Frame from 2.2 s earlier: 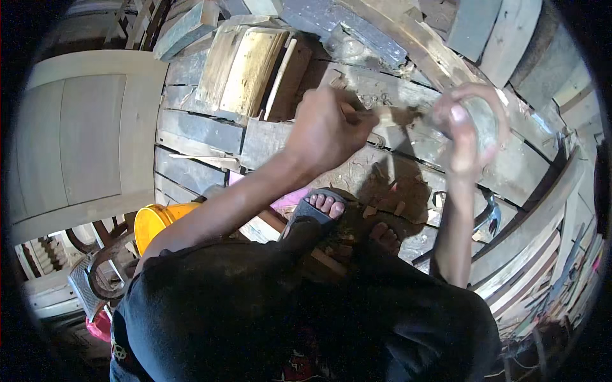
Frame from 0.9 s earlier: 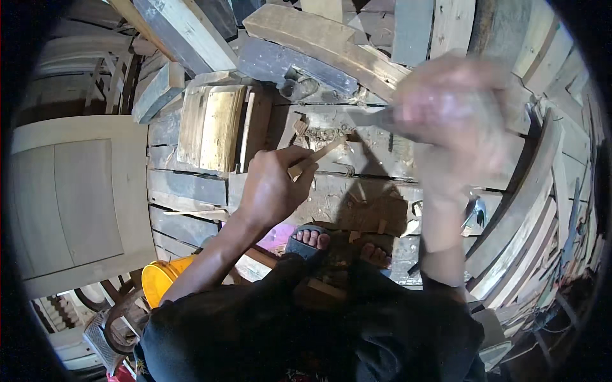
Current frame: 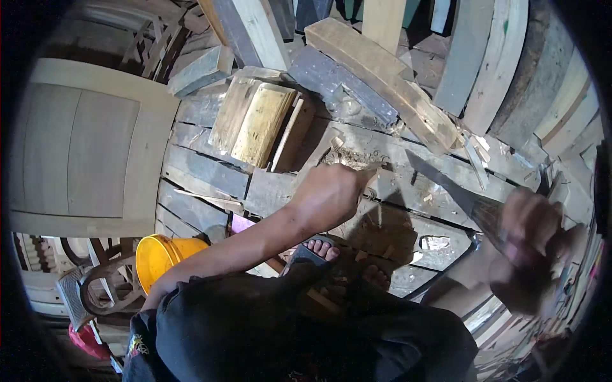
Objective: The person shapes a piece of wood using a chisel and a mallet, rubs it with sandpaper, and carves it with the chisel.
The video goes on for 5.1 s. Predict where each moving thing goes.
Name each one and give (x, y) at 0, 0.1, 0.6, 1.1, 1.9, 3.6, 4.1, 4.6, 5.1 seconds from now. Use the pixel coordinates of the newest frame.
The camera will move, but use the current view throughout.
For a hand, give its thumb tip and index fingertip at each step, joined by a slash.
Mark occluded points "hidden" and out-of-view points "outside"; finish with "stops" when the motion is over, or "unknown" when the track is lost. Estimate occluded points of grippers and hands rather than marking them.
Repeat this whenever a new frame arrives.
chisel with wooden handle: (475, 205) (411, 182) (412, 177) (403, 179) (485, 192) (403, 177) (402, 172) (400, 174) (397, 164)
thin flat wooden strip: (365, 176) (370, 178) (365, 178) (359, 179) (367, 176) (361, 174) (360, 176) (364, 167) (360, 162)
left hand: (356, 191)/(357, 186) (364, 194)/(363, 189) (357, 195)/(357, 190) (350, 190)/(349, 186) (356, 187)/(352, 185) (351, 182)/(347, 180) (348, 185)/(345, 182) (354, 171)/(346, 170) (351, 162)/(341, 160)
right hand: (513, 190)/(517, 190) (426, 174)/(435, 170) (442, 180)/(444, 164) (423, 175)/(426, 161) (531, 236)/(535, 217) (464, 181)/(461, 173) (445, 158)/(449, 146) (445, 180)/(445, 166) (452, 152)/(448, 136)

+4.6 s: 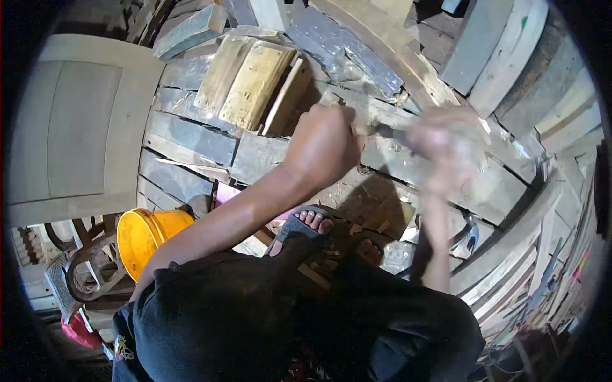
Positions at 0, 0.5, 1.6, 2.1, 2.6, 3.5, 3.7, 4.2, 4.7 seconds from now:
chisel with wooden handle: (411, 138) (407, 127) (398, 121) (413, 129) (423, 137) (416, 124) (446, 125) (428, 123) (431, 133)
thin flat wooden strip: (361, 130) (358, 124) (356, 128) (350, 127) (364, 143) (357, 136) (351, 135) (348, 133) (344, 136)
left hand: (350, 134)/(341, 132) (347, 123)/(335, 120) (346, 121)/(335, 115) (344, 127)/(334, 124) (345, 156)/(341, 153) (350, 142)/(344, 138) (345, 136)/(337, 131) (345, 139)/(334, 133) (345, 141)/(334, 137)
right hand: (464, 150)/(464, 135) (472, 120)/(466, 102) (407, 97)/(409, 90) (478, 144)/(472, 121) (426, 125)/(424, 115) (416, 108)/(417, 101) (511, 142)/(487, 111) (448, 106)/(440, 97) (453, 116)/(447, 107)

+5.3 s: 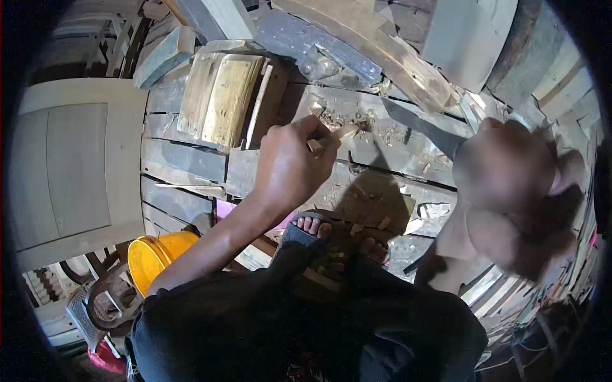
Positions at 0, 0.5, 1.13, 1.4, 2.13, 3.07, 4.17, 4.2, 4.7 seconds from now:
chisel with wooden handle: (453, 144) (472, 142) (413, 140) (455, 172) (407, 132) (403, 121) (404, 113) (406, 116) (406, 102)
thin flat wooden strip: (333, 138) (344, 136) (355, 153) (353, 146) (353, 149) (348, 143) (341, 137) (344, 139) (354, 134)
left hand: (331, 143)/(321, 139) (339, 143)/(331, 140) (339, 180)/(343, 161) (349, 169)/(344, 163) (343, 156)/(339, 152) (344, 164)/(340, 162) (339, 148)/(330, 143) (339, 148)/(330, 143) (347, 140)/(338, 136)
right hand: (490, 177)/(479, 155) (561, 264)/(541, 189) (404, 133)/(413, 117) (512, 248)/(523, 186) (386, 118)/(395, 114) (399, 130)/(422, 99) (397, 118)/(414, 94) (377, 117)/(392, 96) (379, 100)/(398, 79)

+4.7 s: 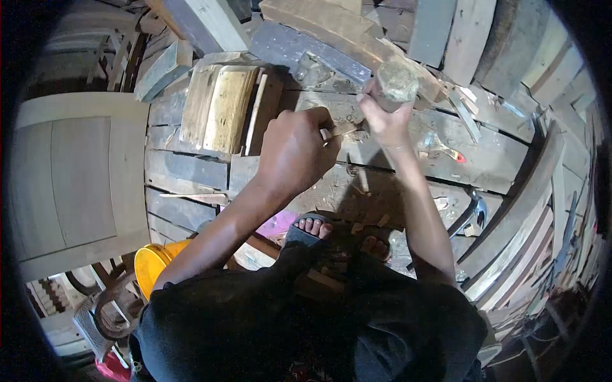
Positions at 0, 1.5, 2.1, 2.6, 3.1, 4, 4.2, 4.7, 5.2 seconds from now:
chisel with wooden handle: (386, 95) (476, 143) (428, 118) (420, 126) (405, 124) (424, 123) (399, 127) (397, 128) (407, 140)
thin flat wooden strip: (338, 131) (359, 129) (341, 128) (337, 130) (342, 138) (343, 140) (340, 138) (336, 145) (355, 159)
left hand: (333, 138)/(324, 134) (344, 118)/(334, 107) (337, 120)/(324, 120) (338, 128)/(320, 123) (339, 137)/(327, 131) (334, 142)/(325, 133) (330, 143)/(320, 134) (328, 152)/(321, 146) (340, 174)/(343, 167)
right hand: (359, 96)/(377, 74) (475, 127)/(479, 121) (399, 107)/(422, 82) (389, 120)/(412, 100) (382, 115)/(389, 108) (468, 128)/(455, 102) (399, 111)/(405, 97) (381, 117)/(385, 107) (398, 138)/(408, 123)

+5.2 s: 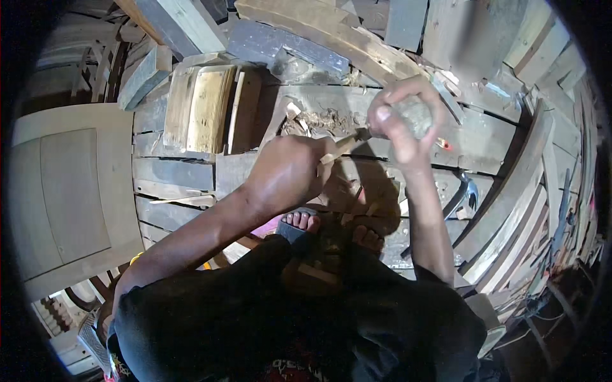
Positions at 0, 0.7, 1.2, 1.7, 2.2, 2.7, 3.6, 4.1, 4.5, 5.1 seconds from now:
chisel with wooden handle: (392, 124) (450, 114) (452, 121) (447, 125) (422, 101) (424, 106) (449, 144) (457, 181) (444, 200) (413, 220)
thin flat wooden strip: (341, 148) (335, 142) (334, 142) (334, 130) (320, 132) (322, 131) (306, 155) (330, 175) (333, 176) (335, 159)
left hand: (327, 164)/(329, 157) (327, 151)/(326, 142) (325, 151)/(324, 142) (321, 127)/(313, 122) (308, 132)/(305, 118) (321, 139)/(315, 132) (263, 184)/(271, 165) (304, 198)/(299, 193) (306, 207)/(303, 181) (317, 186)/(318, 197)
right hand: (383, 122)/(393, 107) (509, 92)/(501, 78) (540, 145)/(532, 109) (535, 144)/(529, 113) (493, 102)/(504, 79) (468, 104)/(479, 76) (445, 128)/(451, 127) (466, 182)/(468, 172) (474, 222)/(476, 206) (419, 252)/(424, 224)

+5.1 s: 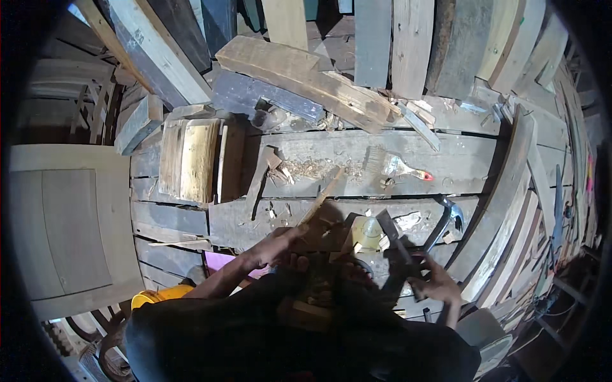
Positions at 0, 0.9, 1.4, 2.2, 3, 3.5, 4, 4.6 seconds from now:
chisel with wooden handle: (402, 250) (341, 207) (334, 190) (343, 200) (330, 194) (333, 197) (332, 204) (328, 206)
thin flat wooden strip: (320, 201) (323, 173) (323, 163) (320, 172) (313, 168) (307, 169) (319, 180) (319, 182)
left hand: (305, 227)/(308, 237) (320, 200)/(306, 208) (323, 191)/(311, 202) (322, 204)/(306, 207) (309, 201)/(312, 193) (291, 185)/(299, 205) (302, 191)/(321, 211) (303, 192)/(327, 221)
right hand: (410, 280)/(413, 253) (351, 237)/(351, 211) (339, 223)/(339, 201) (352, 223)/(353, 202) (334, 212)/(332, 192) (327, 223)/(328, 207) (337, 238)/(341, 206) (329, 234)/(333, 209)

